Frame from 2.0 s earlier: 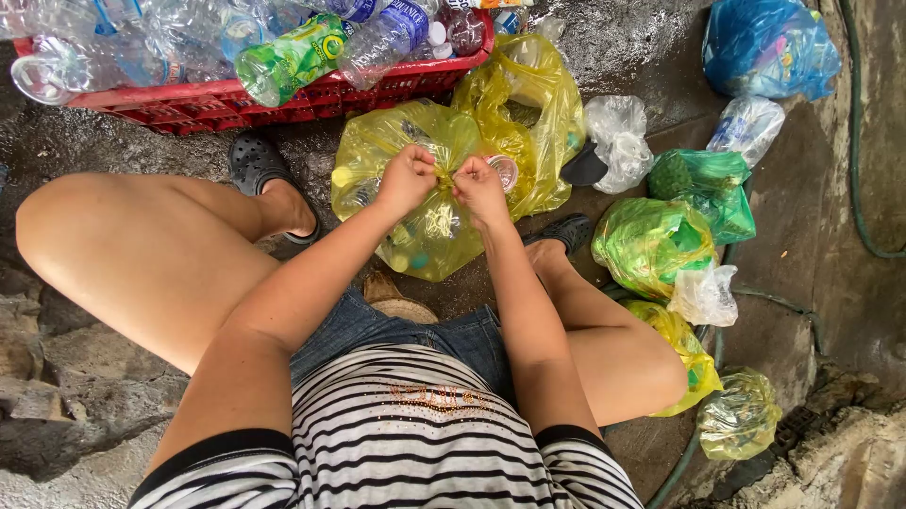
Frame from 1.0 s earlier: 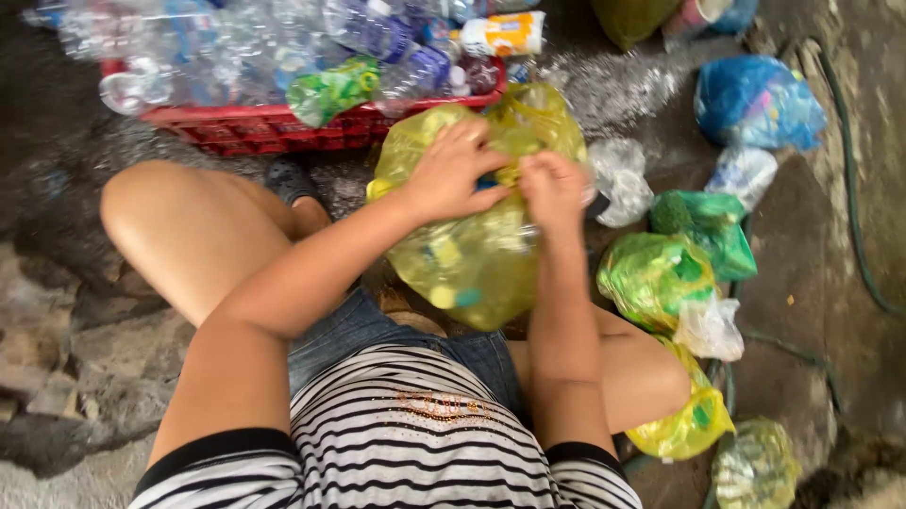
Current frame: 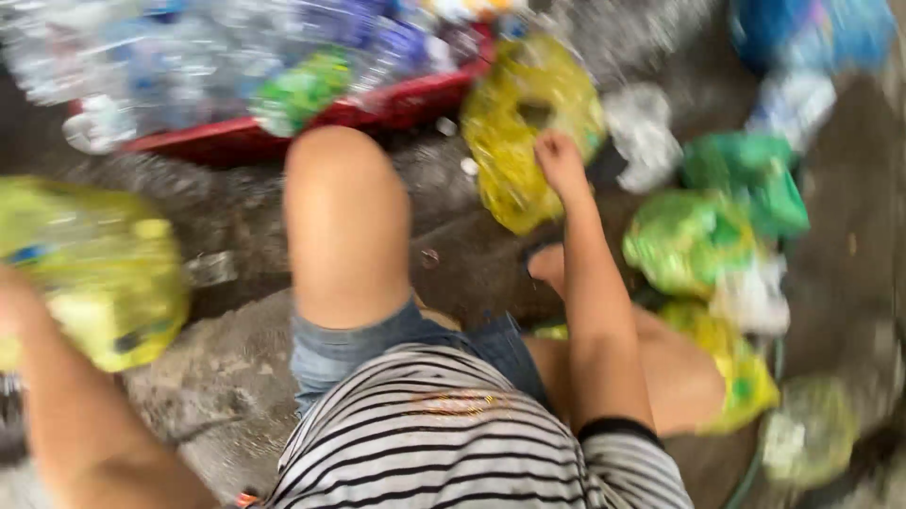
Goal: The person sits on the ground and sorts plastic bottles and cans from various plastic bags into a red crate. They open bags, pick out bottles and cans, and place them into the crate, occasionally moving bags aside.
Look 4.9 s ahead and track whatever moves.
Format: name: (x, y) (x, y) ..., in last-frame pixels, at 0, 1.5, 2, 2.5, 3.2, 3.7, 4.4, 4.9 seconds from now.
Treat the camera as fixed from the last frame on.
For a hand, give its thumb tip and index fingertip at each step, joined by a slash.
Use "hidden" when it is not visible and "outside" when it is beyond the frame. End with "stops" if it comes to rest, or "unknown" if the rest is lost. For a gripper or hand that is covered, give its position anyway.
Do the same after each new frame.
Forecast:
limp yellow plastic bag: hidden hidden hidden hidden (443, 97) (341, 54) (371, 151) (370, 123)
clear bottle with blue label: hidden hidden hidden hidden (417, 93) (386, 66) (376, 106) (369, 132)
right hand: (535, 141)/(536, 146) (526, 184)/(533, 184) (516, 148)/(516, 152) (459, 133)/(491, 102) (465, 135)/(462, 122) (374, 109)/(415, 45) (384, 168)/(387, 151) (405, 81)/(409, 62)

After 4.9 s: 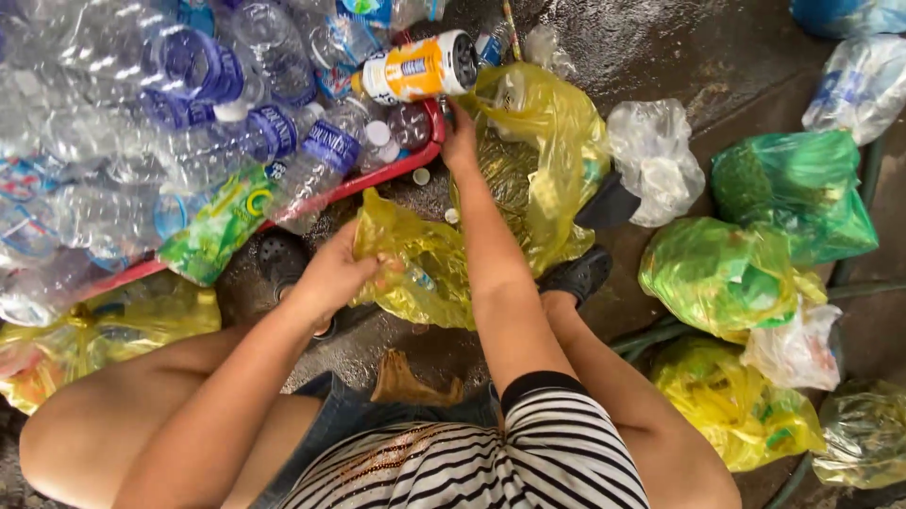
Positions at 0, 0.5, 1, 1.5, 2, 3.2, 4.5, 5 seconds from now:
limp yellow plastic bag: (413, 266) (425, 233) (398, 265) (412, 282) (392, 322) (376, 296) (384, 253) (412, 222)
clear bottle with blue label: (413, 274) (404, 245) (407, 266) (409, 287) hidden hidden (402, 268) (415, 254)
clear bottle with blue and red label: hidden (473, 145) (459, 237) (448, 214) (413, 208) (335, 186) (347, 164) (347, 164)
left hand: (383, 259)/(395, 234) (381, 236)/(389, 189) (418, 282)/(369, 190) (407, 267)/(368, 226) (366, 251)/(399, 281) (305, 233)/(352, 257) (393, 263)/(392, 221) (438, 266)/(442, 231)
right hand: (448, 121)/(450, 97) (478, 167)/(480, 137) (507, 272)/(490, 230) (533, 156)/(539, 170) (472, 140)/(471, 127) (409, 166)/(374, 98) (438, 244)/(436, 212) (514, 44)/(525, 31)

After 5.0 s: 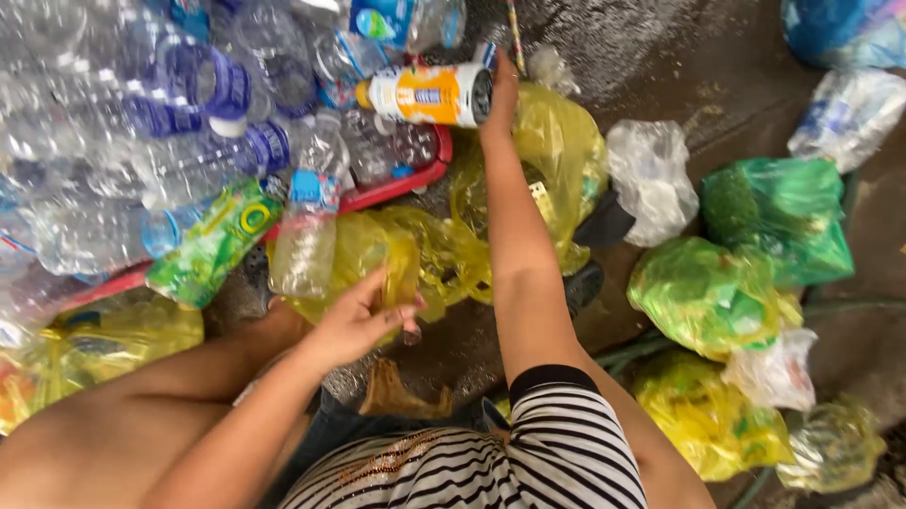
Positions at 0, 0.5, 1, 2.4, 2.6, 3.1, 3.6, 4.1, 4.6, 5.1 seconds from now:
open yellow bag of scraps: (545, 170) (545, 170) (545, 170) (522, 167) (527, 159) (527, 165) (533, 181) (526, 177) (516, 208) (516, 208)
limp yellow plastic bag: (382, 262) (397, 263) (407, 249) (415, 257) (419, 246) (406, 244) (393, 250) (406, 250) (332, 228) (342, 227)
clear bottle with blue label: (386, 295) (400, 280) (408, 256) (413, 269) (418, 265) hidden hidden hidden hidden (385, 238)
left hand: (410, 309)/(414, 268) (394, 307)/(393, 245) (394, 280)/(390, 215) (396, 282)/(397, 222) (412, 285)/(415, 237) (413, 287)/(404, 250) (416, 291)/(408, 250) (419, 277)/(381, 261) (402, 302)/(412, 266) (359, 295)/(355, 271)
right hand: (490, 63)/(501, 48) (472, 110)/(496, 89) (457, 135)/(471, 107) (522, 182)/(536, 155) (524, 160)/(549, 126) (526, 148)/(539, 119) (539, 210)/(581, 200) (549, 214)/(558, 204) (421, 259)/(437, 242) (367, 269)/(354, 245)

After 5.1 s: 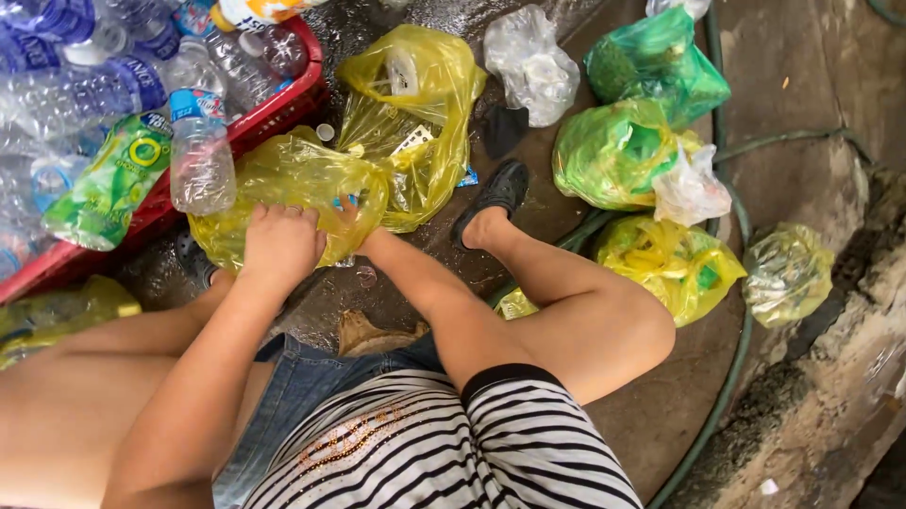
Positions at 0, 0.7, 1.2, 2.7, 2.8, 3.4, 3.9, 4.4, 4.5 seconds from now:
limp yellow plastic bag: (290, 195) (324, 224) (324, 224) (324, 224) (324, 224) (324, 224) (324, 224) (288, 232) (278, 228)
clear bottle with blue label: (340, 208) (354, 179) (180, 122) (79, 97) (106, 94) (160, 84) hidden hidden hidden
small clear bottle with blue label: hidden hidden hidden hidden hidden (322, 105) (373, 134) (346, 142) (334, 148)
left hand: (321, 234)/(310, 216) (345, 224)/(351, 181) (126, 182)/(32, 161) outside (65, 65)/outside (181, 106)/(101, 68) (296, 199)/(271, 124) (262, 225)/(275, 203) (260, 212)/(269, 191)
right hand: (333, 240)/(313, 222) (399, 165)/(370, 88) outside/(286, 27) (292, 80)/(292, 50) (284, 117)/(243, 69) (308, 138)/(322, 85) (364, 141)/(378, 127) (324, 172)/(341, 125) (308, 197)/(322, 150)

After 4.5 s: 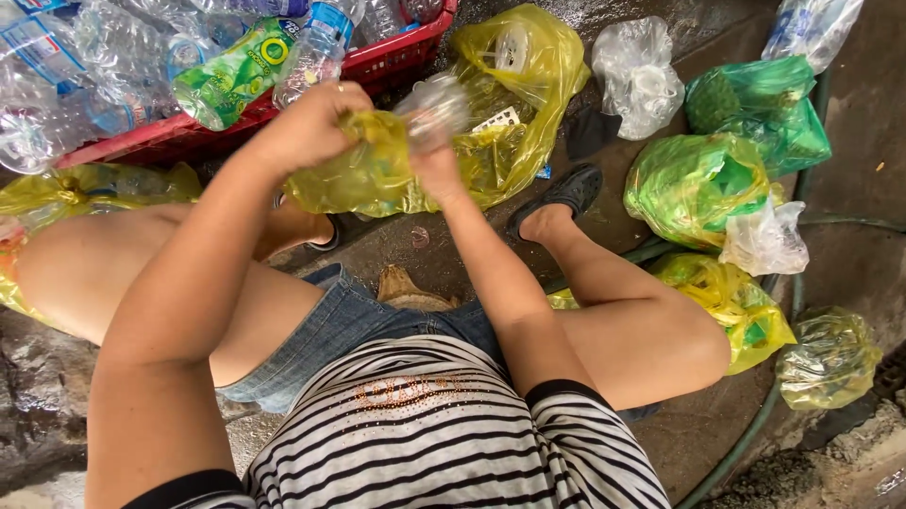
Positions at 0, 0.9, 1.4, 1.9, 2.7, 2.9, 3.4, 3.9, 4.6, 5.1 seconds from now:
limp yellow plastic bag: (361, 167) (400, 115) stops
blue plastic bag of rubbish: outside outside outside outside outside outside outside (631, 19) (627, 45) (636, 47)
clear plastic bag: (813, 28) (813, 28) (813, 28) (813, 28) (813, 28) (813, 28) (813, 28) (706, 113) (682, 94) (784, 103)
white-capped bottle with dark blue label: hidden hidden hidden hidden hidden hidden hidden (693, 119) (668, 103) (788, 88)
left hand: (356, 143)/(370, 127) (583, 102)/(584, 71) (568, 92)/(565, 73) (592, 75)/(601, 50) (552, 56)/(556, 51) (569, 62)/(572, 44) (556, 27)/(552, 19) (562, 99)/(555, 82) (546, 108)/(542, 102) (555, 110)/(547, 106)
right hand: (397, 147)/(420, 110) (672, 68)/(690, 55) (708, 74)/(759, 67) (683, 57)/(692, 47) (637, 45)/outside (630, 32)/(644, 2) (671, 41)/(670, 27) (673, 132)/(716, 129) (686, 111)/(687, 114) (846, 94)/(842, 89)

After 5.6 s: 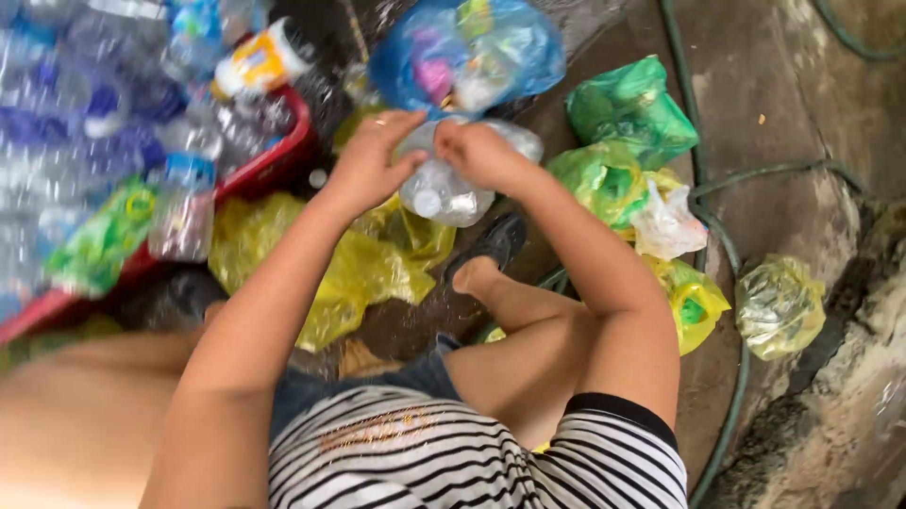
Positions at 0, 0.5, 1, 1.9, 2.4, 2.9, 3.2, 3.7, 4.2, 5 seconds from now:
clear plastic bag: (446, 184) (379, 149) (378, 143) (433, 128) (400, 113) (346, 104) (314, 52) (345, 26) (428, 55) (418, 47)
white-capped bottle with dark blue label: (440, 191) (384, 158) (381, 151) (438, 128) (406, 108) (353, 109) (325, 63) (351, 41) (348, 61) (342, 71)
left hand: (419, 160)/(422, 118) (385, 199)/(384, 180) (397, 190)/(397, 184) (411, 188)/(404, 168) (407, 180)/(404, 152) (337, 131)/(324, 105) (273, 54)/(259, 65) (297, 55)/(311, 35) (338, 57)/(321, 27) (337, 65)/(314, 20)
right hand: (444, 153)/(447, 148) (398, 208)/(405, 184) (406, 192)/(415, 189) (480, 133)/(478, 126) (442, 119)/(440, 112) (351, 67)/(350, 55) (330, 26)/(330, 14) (371, 61)/(383, 25) (448, 77)/(441, 58) (351, 108)/(367, 7)

